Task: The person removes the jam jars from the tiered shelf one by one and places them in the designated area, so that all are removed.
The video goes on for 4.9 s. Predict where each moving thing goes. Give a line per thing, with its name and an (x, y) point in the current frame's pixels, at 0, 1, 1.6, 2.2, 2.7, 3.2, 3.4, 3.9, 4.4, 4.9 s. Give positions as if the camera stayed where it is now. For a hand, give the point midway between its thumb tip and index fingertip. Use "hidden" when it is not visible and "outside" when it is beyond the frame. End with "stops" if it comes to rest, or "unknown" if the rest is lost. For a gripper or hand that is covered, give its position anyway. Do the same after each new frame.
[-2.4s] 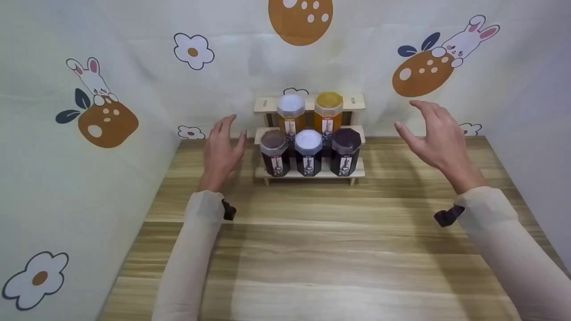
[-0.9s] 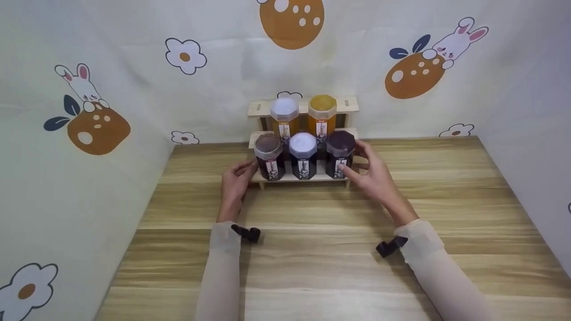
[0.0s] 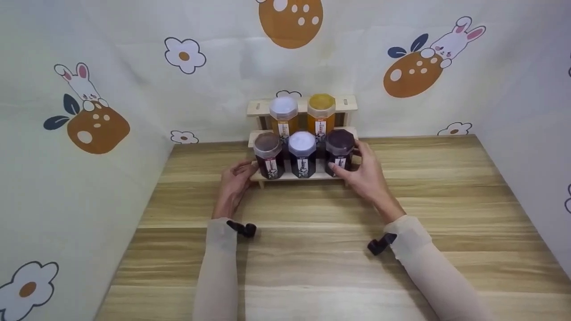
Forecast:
dark jam jar with dark top: (339, 153) (379, 149) (372, 134) stops
right hand: (336, 155) (377, 150) (369, 135) (367, 136) (377, 130) (339, 147) (328, 150) (304, 158) (301, 160) (306, 160)

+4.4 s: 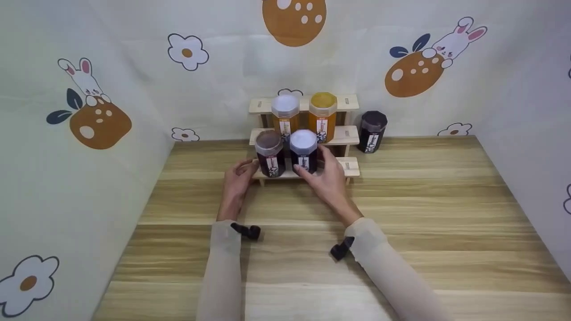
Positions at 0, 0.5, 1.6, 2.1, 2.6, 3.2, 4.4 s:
dark jam jar with white top: (304, 152) (308, 153) (384, 135) (398, 144) (399, 141) (399, 133) (397, 133)
right hand: (302, 158) (307, 159) (381, 141) (396, 147) (397, 145) (396, 141) (399, 144)

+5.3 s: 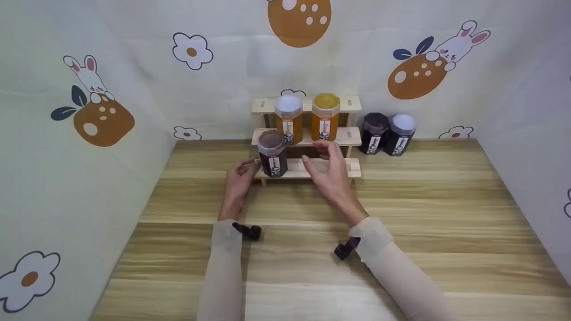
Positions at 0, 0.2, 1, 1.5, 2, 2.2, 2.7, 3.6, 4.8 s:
dark red jam jar with brown top: (273, 154) (273, 154) (273, 154) (274, 154) (287, 158) (301, 155) (343, 146) (417, 128) (430, 140)
right hand: (305, 152) (290, 155) (272, 161) (272, 161) (285, 163) (297, 161) (340, 151) (412, 131) (426, 143)

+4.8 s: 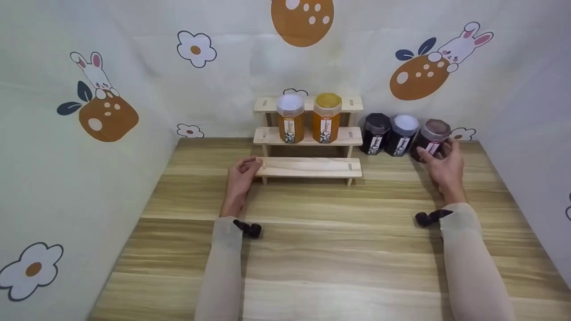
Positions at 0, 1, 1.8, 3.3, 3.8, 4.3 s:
orange jam jar with yellow top: (327, 118) (327, 118) (327, 118) (327, 117) (333, 121) (354, 123)
right hand: (427, 145) (426, 139) (413, 116) (323, 124) (327, 129) (347, 129)

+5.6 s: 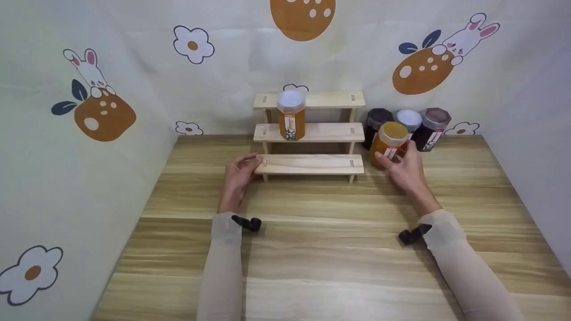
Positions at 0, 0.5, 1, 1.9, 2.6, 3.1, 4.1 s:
right hand: (384, 149) (380, 151) (378, 152) (382, 131) (311, 126) (292, 122) (293, 126)

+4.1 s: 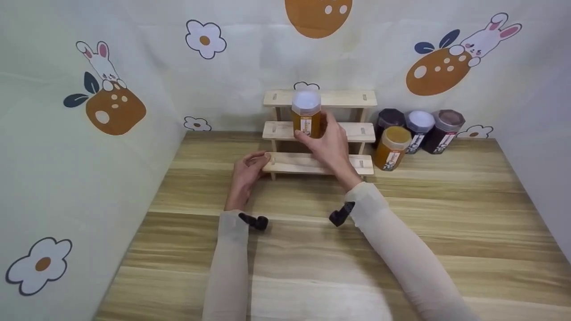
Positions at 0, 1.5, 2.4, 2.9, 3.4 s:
orange jam jar with white top: (307, 114) (410, 104) (439, 135) (428, 150) (422, 152)
right hand: (303, 125) (402, 112) (434, 140) (426, 153) (421, 155)

